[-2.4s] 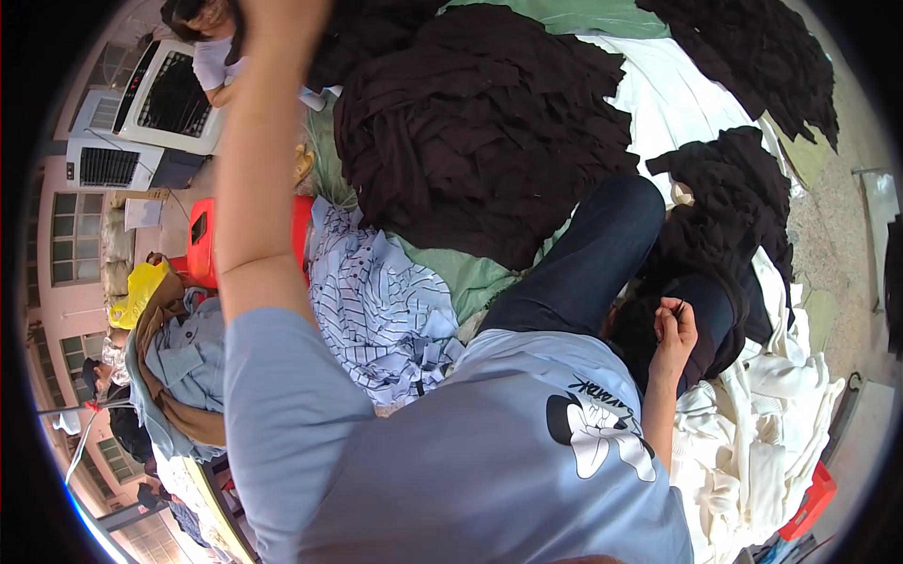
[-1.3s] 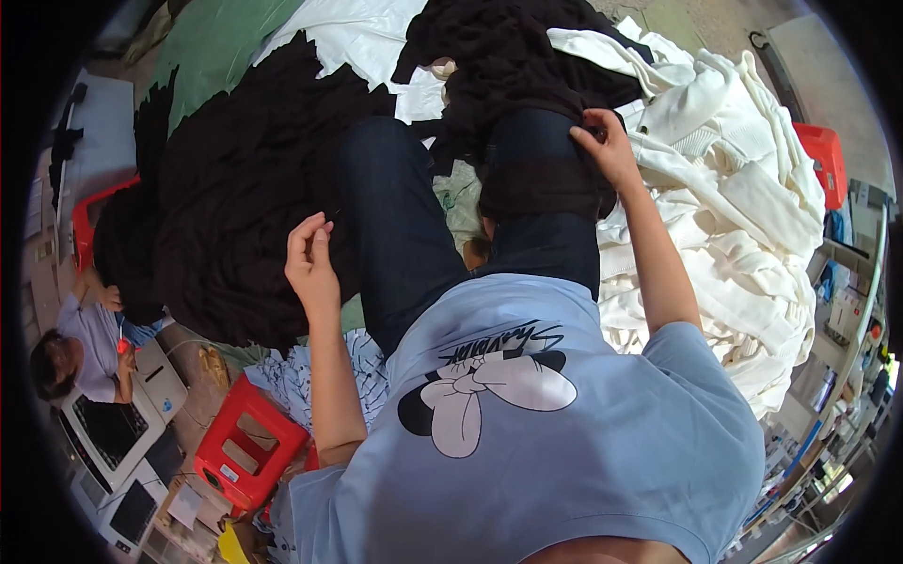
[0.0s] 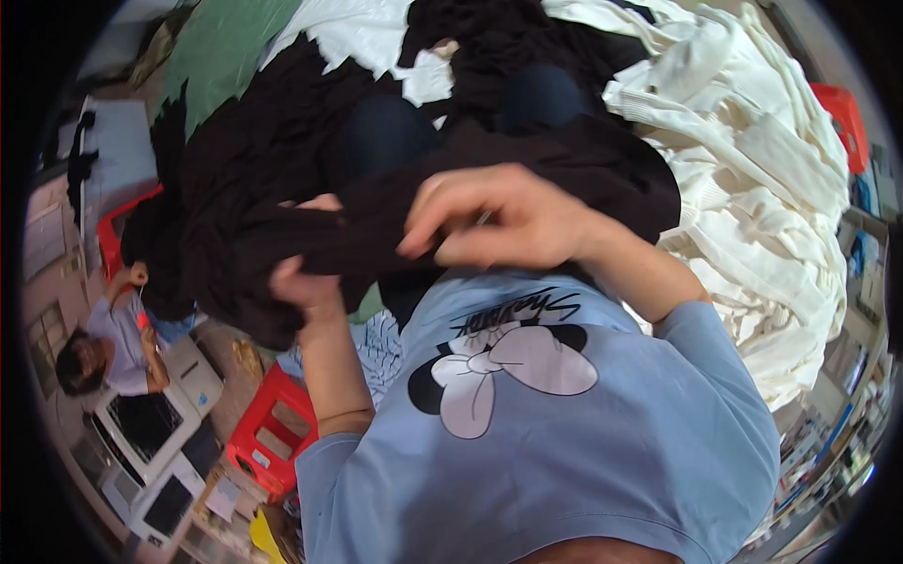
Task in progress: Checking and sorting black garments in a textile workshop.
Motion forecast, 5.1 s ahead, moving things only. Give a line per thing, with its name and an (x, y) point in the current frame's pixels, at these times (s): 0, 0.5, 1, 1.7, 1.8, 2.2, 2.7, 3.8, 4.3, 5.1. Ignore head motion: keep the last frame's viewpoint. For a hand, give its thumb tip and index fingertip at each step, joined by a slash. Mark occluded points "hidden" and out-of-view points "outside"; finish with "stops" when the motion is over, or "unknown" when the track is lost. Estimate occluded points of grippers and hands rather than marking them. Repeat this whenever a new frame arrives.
small black thread snips: hidden hidden hidden hidden hidden (552, 101) hidden (430, 149) (474, 146) (461, 167)
black garment: (480, 190) (419, 206) (379, 178) (435, 256) (419, 260) (422, 171) (381, 209) (429, 211) (428, 216) (423, 219)
left hand: (280, 260)/(297, 216) (326, 243)/(299, 226) (184, 183)/(175, 167) (399, 329)/(387, 327) (368, 301)/(361, 296) (330, 178)/(309, 170) (288, 289)/(272, 271) (405, 193)/(389, 186) (354, 235)/(343, 210) (396, 192)/(406, 206)
right hand: (448, 254)/(416, 248) (499, 177)/(487, 144) outside (566, 251)/(521, 186) (532, 279)/(487, 245) (510, 66)/(504, 54) (648, 13)/outside (448, 162)/(418, 139) (471, 157)/(449, 151) (459, 179)/(442, 155)

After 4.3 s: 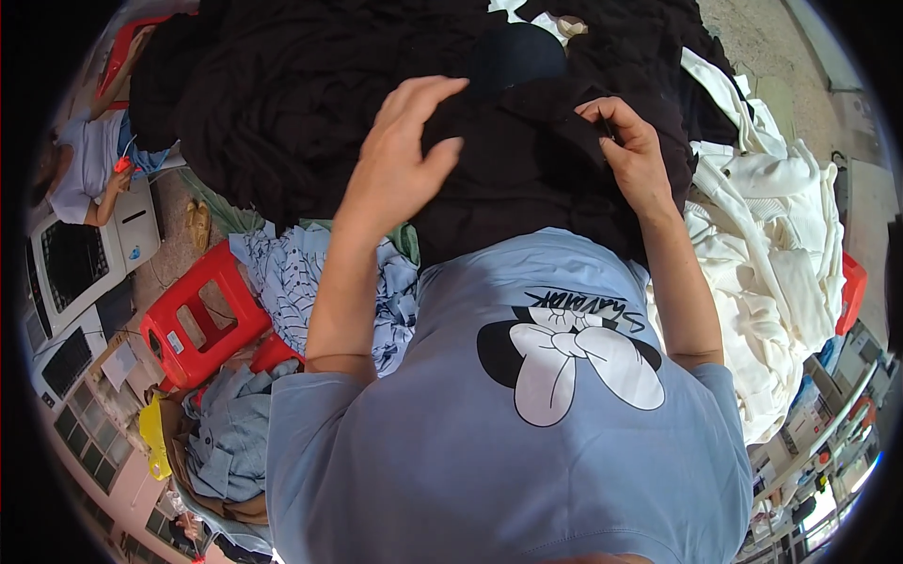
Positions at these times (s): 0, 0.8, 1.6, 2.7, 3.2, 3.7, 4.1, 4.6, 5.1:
small black thread snips: (608, 130) (615, 144) (591, 143) (627, 151) (609, 154) (687, 160) (669, 160) (650, 144) (620, 148)
black garment: (533, 162) (568, 166) (574, 174) (569, 164) (563, 160) (569, 171) (557, 174) (587, 177) (582, 179)
left hand: (451, 135)/(456, 103) (536, 122)/(538, 141) (546, 131)/(554, 150) (512, 109)/(517, 120) (509, 117)/(501, 89) (538, 123)/(539, 106) (492, 133)/(497, 132) (598, 146)/(596, 146) (589, 127)/(595, 131)
right hand: (596, 136)/(585, 119) (604, 151)/(607, 122) (591, 156)/(599, 141) (598, 158)/(614, 129) (591, 152)/(600, 138) (660, 155)/(649, 147) (640, 150)/(634, 156) (621, 136)/(618, 142) (618, 160)/(623, 142)

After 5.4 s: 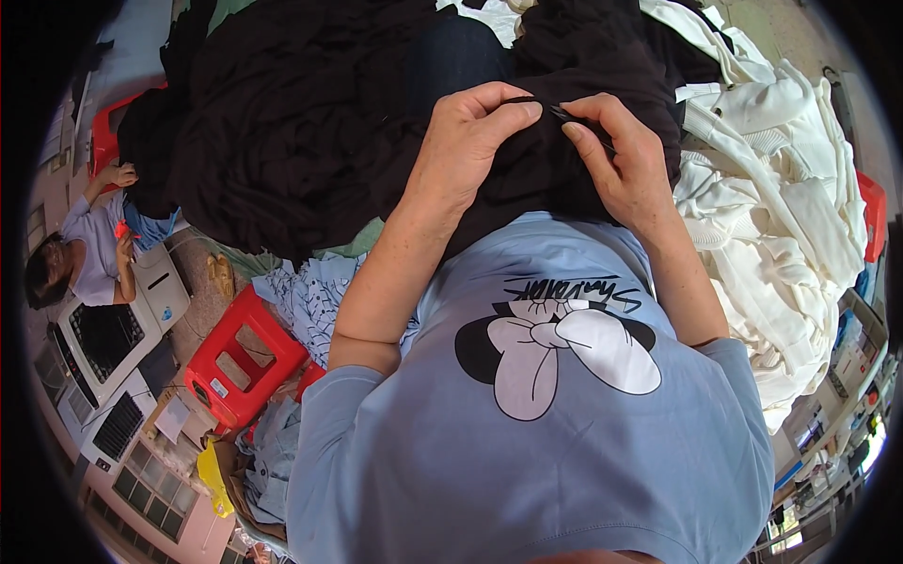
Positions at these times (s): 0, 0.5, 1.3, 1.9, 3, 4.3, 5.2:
small black thread snips: (571, 120) (566, 118) (617, 87) (545, 107) (529, 113) (522, 106) (513, 103)
black garment: (540, 162) (538, 163) (537, 155) (517, 160) (515, 162) (497, 165) hidden
left hand: (532, 111)/(542, 108) (532, 113)/(540, 109) (519, 122)/(517, 120) (499, 98)/(508, 104) (500, 103)/(514, 112) (482, 98)/(491, 98) unknown
right hand: (571, 129)/(573, 112) (565, 128)/(568, 111) (595, 91)/(588, 68) (546, 117)/(545, 92) (535, 122)/(533, 106) (526, 116)/(522, 95) (518, 111)/(521, 99)

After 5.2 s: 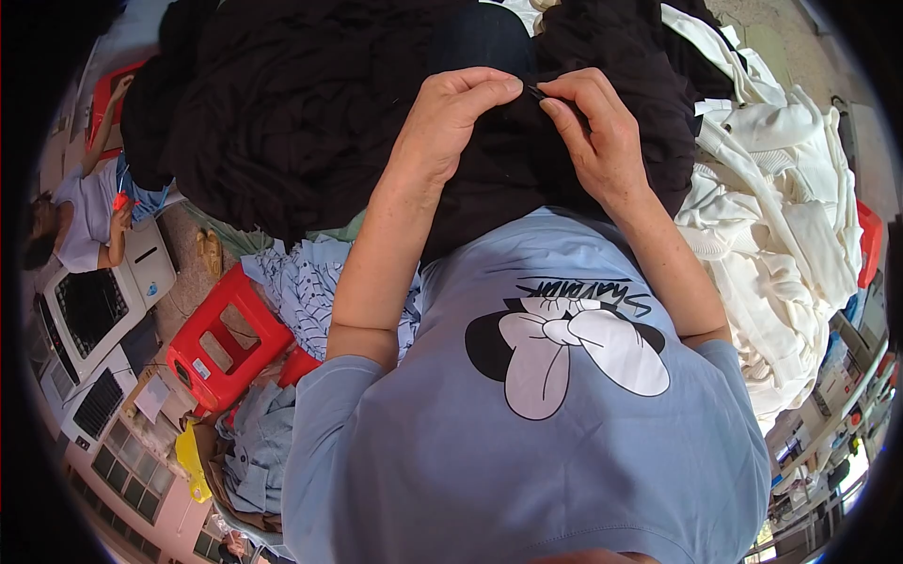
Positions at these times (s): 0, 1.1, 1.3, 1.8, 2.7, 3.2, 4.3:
small black thread snips: (542, 94) (607, 65) (608, 68) (620, 77) (623, 108) (642, 104) (644, 115)
black garment: hidden (530, 148) (532, 149) (506, 128) (523, 127) (527, 123) (523, 132)
right hand: (546, 103)/(550, 91) (579, 68)/(569, 60) (583, 65)/(572, 59) (603, 74)/(599, 62) (613, 102)/(605, 95) (627, 103)/(620, 99) (626, 110)/(619, 103)

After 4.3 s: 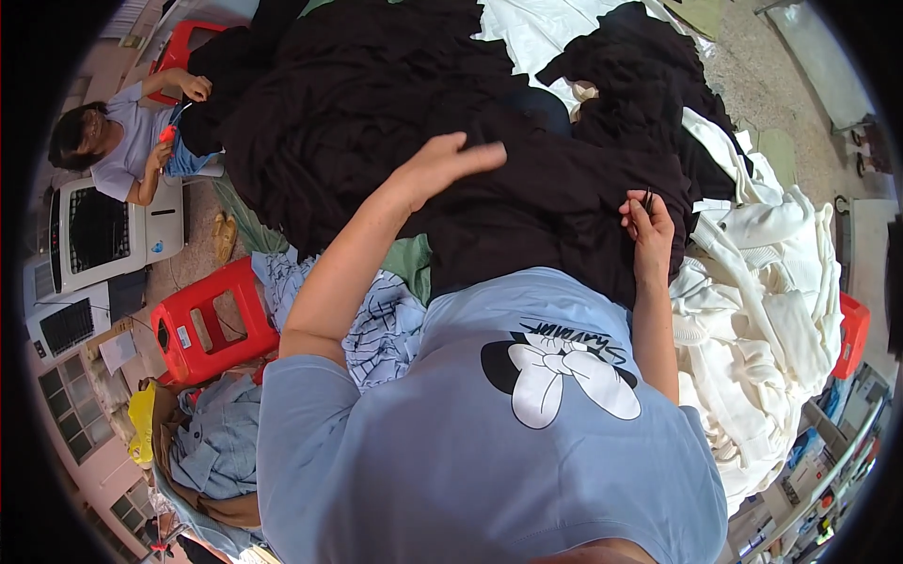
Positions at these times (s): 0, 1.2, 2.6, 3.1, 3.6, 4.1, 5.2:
small black thread snips: (648, 206) (661, 184) hidden hidden hidden hidden hidden
black garment: (635, 92) (635, 92) (639, 167) (790, 199) (647, 193) (593, 199) (538, 230)
right hand: (633, 200)/(628, 193) (650, 182)/(646, 174) (673, 168)/(676, 165) (850, 256)/(852, 202) (786, 266)/(780, 218) (714, 260)/(699, 237) (671, 302)/(649, 231)

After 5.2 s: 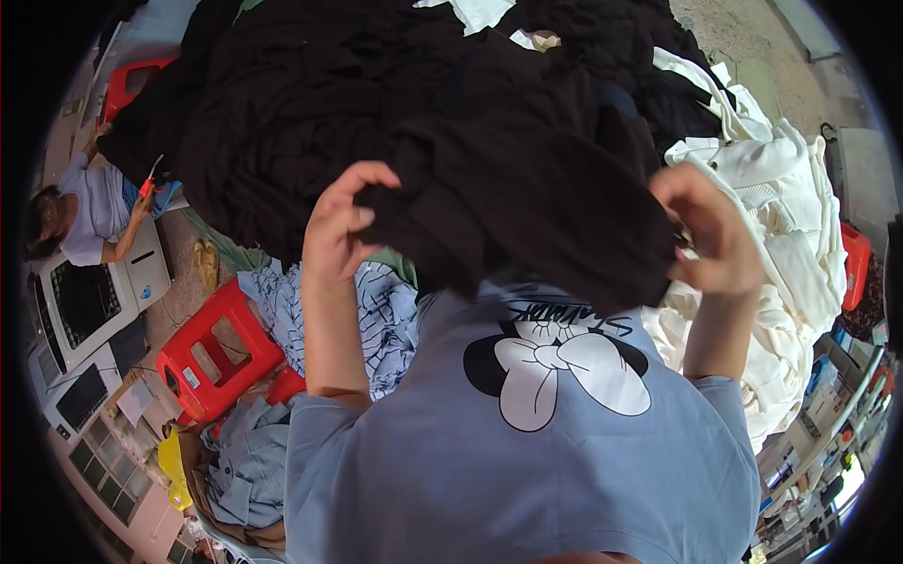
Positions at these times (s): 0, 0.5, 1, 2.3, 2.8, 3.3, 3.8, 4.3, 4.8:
small black thread snips: hidden hidden (544, 171) (557, 139) (501, 152) (501, 147) (508, 148) (520, 120) (550, 98)
black garment: (522, 204) (514, 181) (509, 174) (492, 182) (488, 191) (490, 194) (494, 195) (493, 188) (490, 173)
left hand: (365, 216)/(391, 173) (446, 162)/(425, 127) (469, 160)/(468, 151) (448, 150)/(459, 142) (455, 148)/(466, 137) (470, 146)/(478, 140) (471, 148)/(480, 143) (458, 138)/(470, 129) (449, 177)/(454, 146)
right hand: (678, 276)/(648, 198) (564, 254)/(553, 230) (545, 183)/(531, 163) (548, 147)/(543, 126) (507, 165)/(508, 143) (507, 159)/(508, 141) (515, 158)/(516, 142) (504, 148)/(494, 106) (532, 120)/(523, 112)

